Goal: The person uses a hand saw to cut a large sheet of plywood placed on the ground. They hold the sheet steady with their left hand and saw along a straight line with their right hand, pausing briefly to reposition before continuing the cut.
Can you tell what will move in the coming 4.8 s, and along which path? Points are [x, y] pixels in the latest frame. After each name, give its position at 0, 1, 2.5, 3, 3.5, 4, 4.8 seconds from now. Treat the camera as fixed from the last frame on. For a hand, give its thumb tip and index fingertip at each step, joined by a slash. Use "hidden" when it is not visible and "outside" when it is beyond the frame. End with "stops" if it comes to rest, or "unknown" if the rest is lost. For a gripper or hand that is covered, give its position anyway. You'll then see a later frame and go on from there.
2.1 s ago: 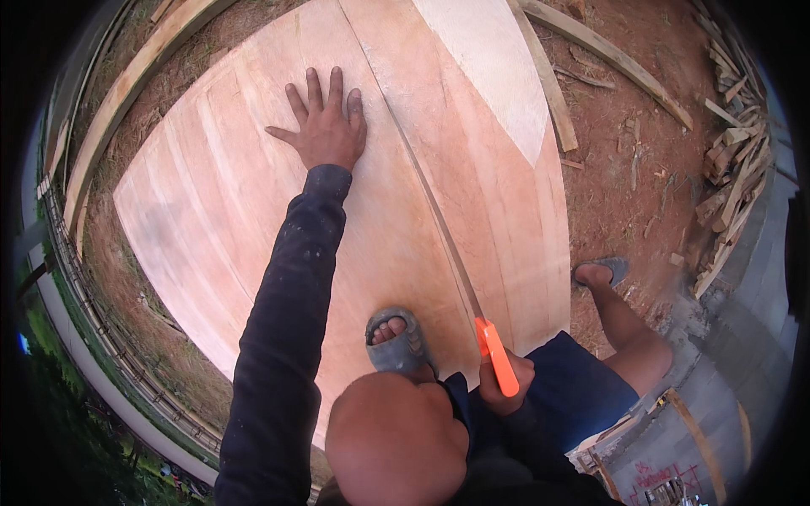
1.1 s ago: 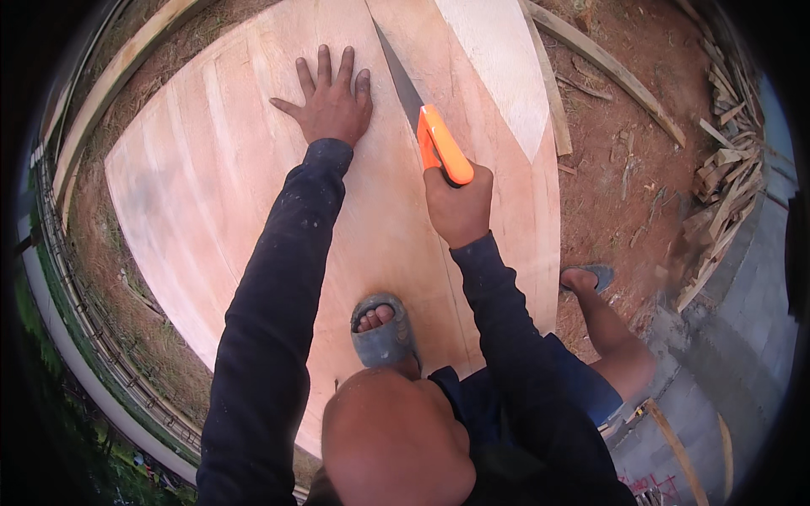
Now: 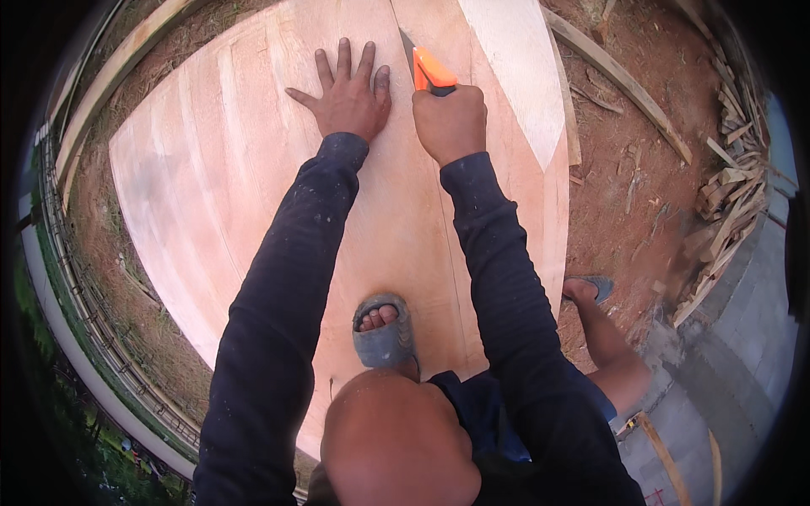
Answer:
hand saw with orange handle: [419, 63] [453, 238] [417, 103] [417, 72] [420, 121] [444, 227] [420, 70]
left hand: [382, 73]/[369, 44] [368, 80]/[355, 54] [369, 76]/[357, 49] [374, 70]/[364, 44] unknown
right hand: [424, 96]/[434, 110] [475, 322]/[471, 303] [426, 153]/[432, 163] [421, 117]/[430, 132] [432, 186]/[434, 188] [465, 302]/[461, 287] [421, 133]/[430, 146]

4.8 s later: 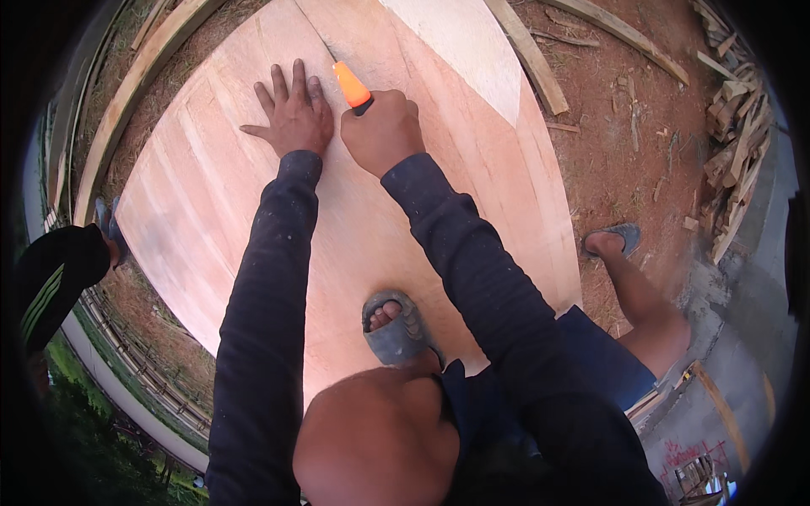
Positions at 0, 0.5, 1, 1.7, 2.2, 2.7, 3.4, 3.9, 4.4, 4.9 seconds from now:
hand saw with orange handle: [339, 67] [357, 95] [407, 199] [354, 90] [471, 267] [515, 222] [486, 215] [516, 208] [474, 197] [441, 161]
left hand: [313, 87]/[298, 65] [309, 86]/[292, 62] [303, 95]/[286, 74] [310, 87]/[295, 63] [302, 93]/[287, 71] [393, 187]/[396, 147] [288, 193]/[262, 173] [325, 224]/[301, 201] [360, 222]/[322, 195] [317, 201]/[280, 183]
right hand: [362, 126]/[377, 136] [385, 145]/[398, 157] [442, 266]/[435, 251] [379, 142]/[393, 152] [512, 364]/[513, 354] [535, 344]/[535, 340] [518, 342]/[522, 342] [535, 339]/[533, 336] [509, 312]/[511, 316] [501, 286]/[505, 294]

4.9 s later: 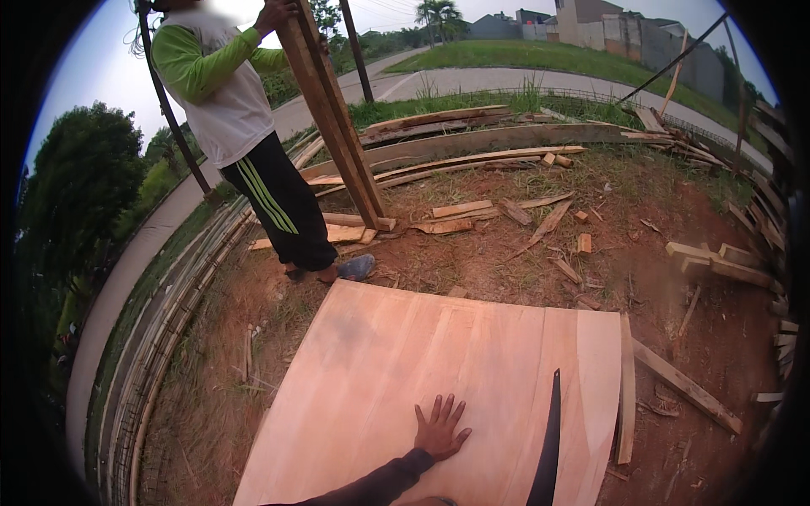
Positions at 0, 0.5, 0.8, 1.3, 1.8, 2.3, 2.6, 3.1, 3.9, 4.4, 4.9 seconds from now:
hand saw with orange handle: [551, 455] [544, 458] [534, 466] [497, 475] [496, 474] [489, 464] [480, 454] [474, 448] [479, 453] [486, 462] [490, 469]
left hand: [469, 428]/[462, 401] [475, 424]/[463, 395] [507, 417]/[504, 391] [483, 420]/[495, 426] [481, 422]/[481, 432] [474, 420]/[485, 427] [467, 417]/[472, 419] [454, 419]/[458, 417] [464, 418]/[474, 422] [488, 421]/[502, 423] [491, 424]/[495, 427]

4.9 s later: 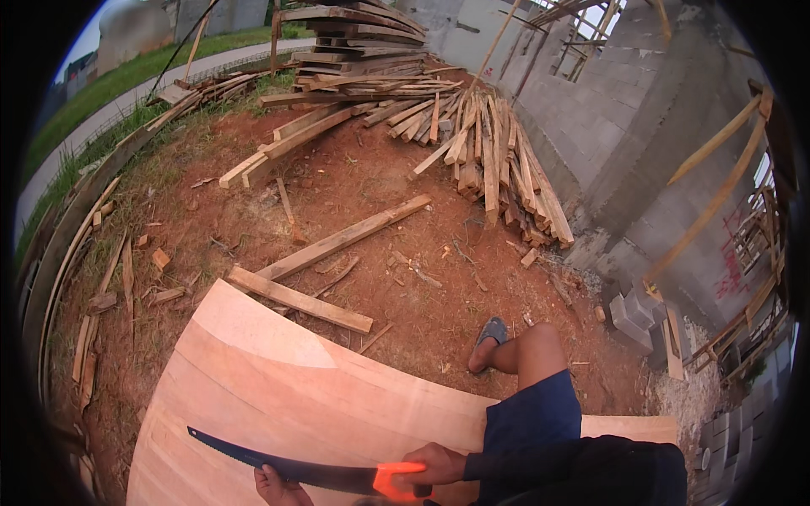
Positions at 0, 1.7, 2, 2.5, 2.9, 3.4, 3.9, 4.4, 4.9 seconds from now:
hand saw with orange handle: [314, 474] [302, 466] [325, 440] [327, 437] [403, 431] [387, 414] [378, 410] [374, 418] [389, 411]
left hand: [261, 464]/[267, 459] [251, 473]/[259, 469] [274, 449]/[283, 448] [275, 441]/[282, 438] [329, 407]/[340, 404] [316, 393]/[325, 397] [330, 399]/[338, 394] [348, 416]/[359, 408] [363, 417]/[371, 410]
right hand: [401, 479]/[401, 472] [392, 433]/[385, 402] [409, 423]/[403, 420] [400, 417]/[403, 425] [446, 454]/[442, 462] [449, 423]/[454, 441] [428, 453]/[439, 453] [436, 440]/[437, 455] [442, 433]/[442, 449]

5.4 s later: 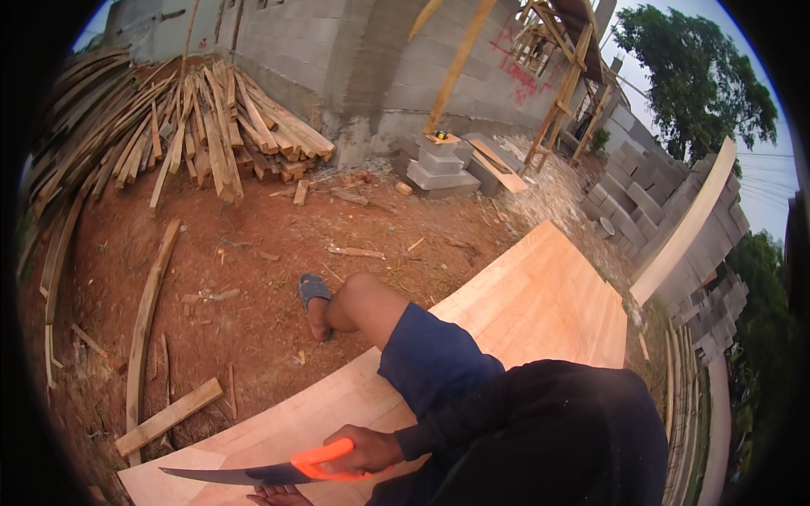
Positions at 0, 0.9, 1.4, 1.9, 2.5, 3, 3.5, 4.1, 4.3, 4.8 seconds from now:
hand saw with orange handle: [272, 474] [296, 489] [269, 446] [295, 481] [310, 486] outside outside outside outside outside
left hand: [247, 493]/[258, 483] outside/[249, 505] outside outside outside outside outside outside stops
right hand: [326, 467]/[338, 470] [337, 472]/[353, 473] [321, 454]/[331, 443] [342, 471]/[335, 462] [369, 472]/[341, 464] [357, 494]/[329, 485] outside/[342, 500] outside outside outside

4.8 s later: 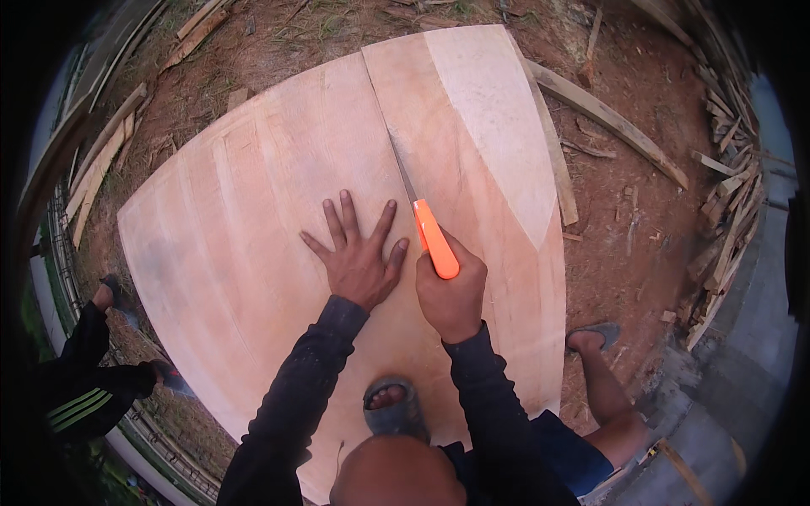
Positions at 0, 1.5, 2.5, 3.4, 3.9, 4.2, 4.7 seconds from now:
hand saw with orange handle: [414, 200] [408, 196] [412, 202] [418, 207] [428, 237] [437, 278] [417, 185]
left hand: [403, 241]/[390, 203] [391, 235]/[359, 197] [399, 235]/[380, 198] [403, 235]/[390, 198] [402, 237]/[389, 200] [398, 233]/[383, 196] [404, 233]/[391, 195]
right hand: [427, 261]/[432, 227] [407, 264]/[424, 220] [420, 267]/[429, 230] [430, 271]/[434, 243] [438, 308]/[444, 272] [447, 341]/[456, 303] [420, 249]/[428, 224]

